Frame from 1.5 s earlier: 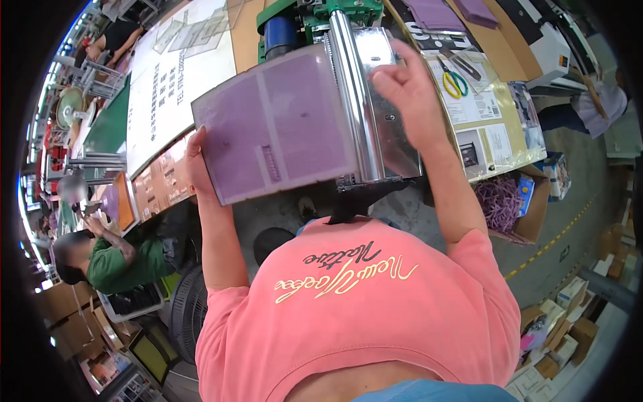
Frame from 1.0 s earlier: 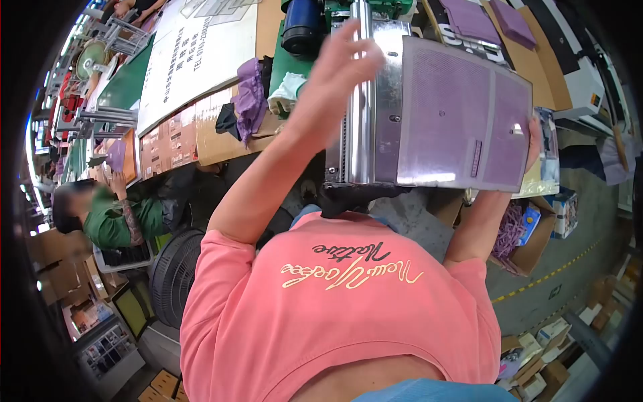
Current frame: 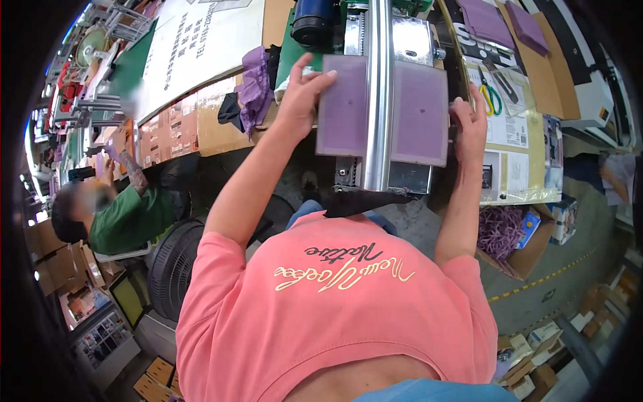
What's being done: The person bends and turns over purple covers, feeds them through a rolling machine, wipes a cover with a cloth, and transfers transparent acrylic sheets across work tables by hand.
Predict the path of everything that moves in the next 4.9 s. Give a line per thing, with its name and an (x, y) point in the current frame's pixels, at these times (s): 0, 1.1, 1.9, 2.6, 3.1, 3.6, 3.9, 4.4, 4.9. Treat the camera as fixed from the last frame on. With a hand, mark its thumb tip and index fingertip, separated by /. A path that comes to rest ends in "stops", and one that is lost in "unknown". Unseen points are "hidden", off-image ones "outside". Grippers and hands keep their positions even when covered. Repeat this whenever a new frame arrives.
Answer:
purple cover with clear backing: (382, 111) hidden (154, 94) stops
left hand: (328, 71)/(303, 58) (136, 80)/(133, 75) (167, 95)/(166, 91) (270, 180)/(255, 162) (311, 195)/(305, 181) (328, 173)/(341, 174) (303, 165)/(312, 173) (279, 170)/(291, 168) (270, 114)/(274, 105)
right hand: (460, 104)/(467, 88) (502, 129)/(511, 116) (478, 213)/(489, 201) (468, 398)/(466, 393) (485, 386)/(486, 387) (454, 251)/(453, 241) (408, 224)/(406, 218) (368, 212)/(365, 208) (376, 214)/(374, 214)

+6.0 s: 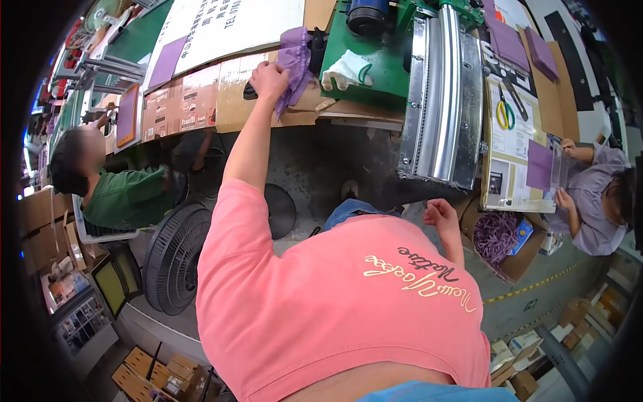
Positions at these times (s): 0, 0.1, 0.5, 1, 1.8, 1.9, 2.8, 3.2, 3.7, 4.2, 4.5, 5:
purple wiping cloth: (292, 72) (291, 70) (278, 70) (474, 196) (509, 217) (517, 215) (535, 223) (526, 225) (526, 223) (530, 216) (455, 149) (289, 71)
left hand: (288, 70)/(274, 69) (284, 62)/(275, 66) (266, 77)/(266, 73) (440, 240)/(436, 240) (521, 291)/(530, 279) (526, 286)/(534, 277) (554, 264)/(550, 267) (550, 291)/(547, 283) (532, 306)/(534, 298) (530, 303)/(540, 295) (456, 317)/(466, 301) (158, 326)/(169, 324)
right hand: (430, 208)/(428, 206) (432, 208)/(430, 205) (507, 182)/(507, 169) (490, 221)/(491, 209) (533, 250)/(535, 242) (539, 251)/(538, 247) (557, 247)/(557, 246) (552, 237)/(553, 234) (557, 241)/(554, 241) (549, 258)/(551, 252) (500, 222)/(497, 210) (294, 74)/(296, 71)

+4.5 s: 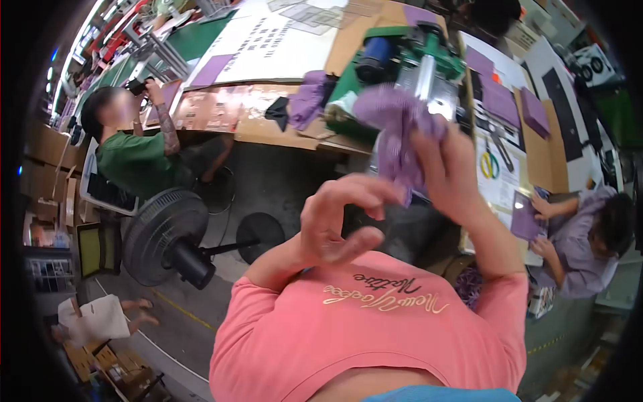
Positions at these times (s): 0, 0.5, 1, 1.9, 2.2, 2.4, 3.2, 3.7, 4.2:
purple wiping cloth: (398, 131) (306, 102) (311, 111) stops
transparent acrylic sheet: hidden hidden outside (300, 8) (300, 5) (295, 5) outside (491, 56) (537, 151)
transparent acrylic sheet: hidden hidden outside (315, 2) outside outside (510, 84) (512, 158) (533, 158)
left hand: (385, 239)/(387, 204) (166, 132)/(174, 132) (256, 60)/(272, 28) (284, 9)/(283, 15) (291, 7)/(290, 10) (288, 9)/(288, 11) outside (466, 12)/(468, 17) (512, 107)/(506, 120)
right hand: (412, 143)/(409, 137) (307, 100)/(309, 99) (311, 71)/(317, 70) (349, 24)/(350, 28) (346, 19)/(346, 22) (338, 14)/(340, 16) (544, 96)/(539, 97) (516, 179)/(513, 175) (533, 194)/(517, 171)

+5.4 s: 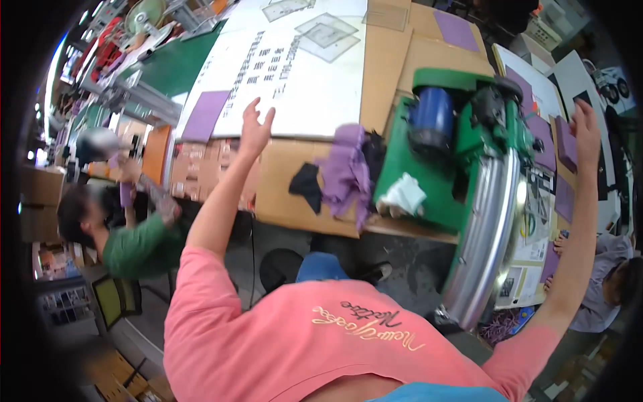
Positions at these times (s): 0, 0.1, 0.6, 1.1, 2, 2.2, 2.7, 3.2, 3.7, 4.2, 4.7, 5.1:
transparent acrylic sheet: (328, 37) (328, 37) (327, 40) (319, 45) (588, 245) (581, 260) (557, 203) (542, 197) stops
left hand: (271, 112)/(259, 100) (284, 80)/(273, 72) (301, 41)/(302, 46) (289, 48)/(292, 53) (603, 177)/(584, 185) (570, 253)/(558, 219) (229, 295)/(234, 291) (243, 318)/(246, 316) (283, 294)/(283, 289) (278, 187)/(270, 174) (262, 78)/(255, 71) (262, 79)/(254, 72)
right hand: (574, 109)/(577, 100) (506, 46)/(504, 43) (349, 28)/(362, 27) (353, 32)/(357, 36) (612, 259)/(610, 251) (589, 285)/(588, 279) (555, 224)/(555, 224) (536, 212)/(535, 210) (559, 218)/(560, 212) (590, 202)/(588, 191) (366, 13)/(371, 14) (309, 6)/(319, 6)

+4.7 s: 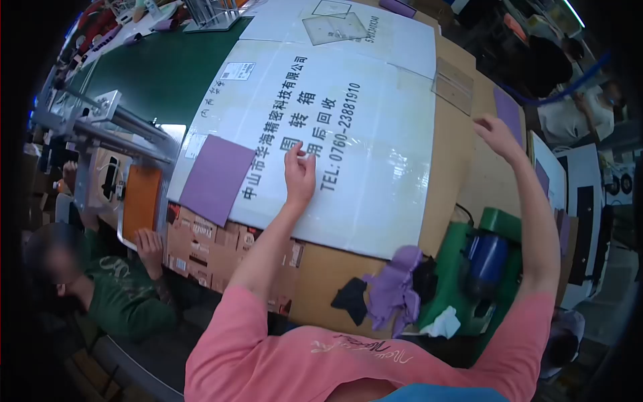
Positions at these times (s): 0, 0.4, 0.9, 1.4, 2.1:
transparent acrylic sheet: (335, 29) (335, 29) (336, 29) (438, 77) hidden
left hand: (313, 159)/(303, 143) (311, 159)/(299, 140) (317, 165)/(304, 144) (314, 160)/(304, 143) (365, 192)/(355, 171)
right hand: (479, 127)/(478, 125) (370, 39)/(379, 41) (370, 40)/(378, 43) (464, 89)/(463, 89) (569, 381)/(569, 374)

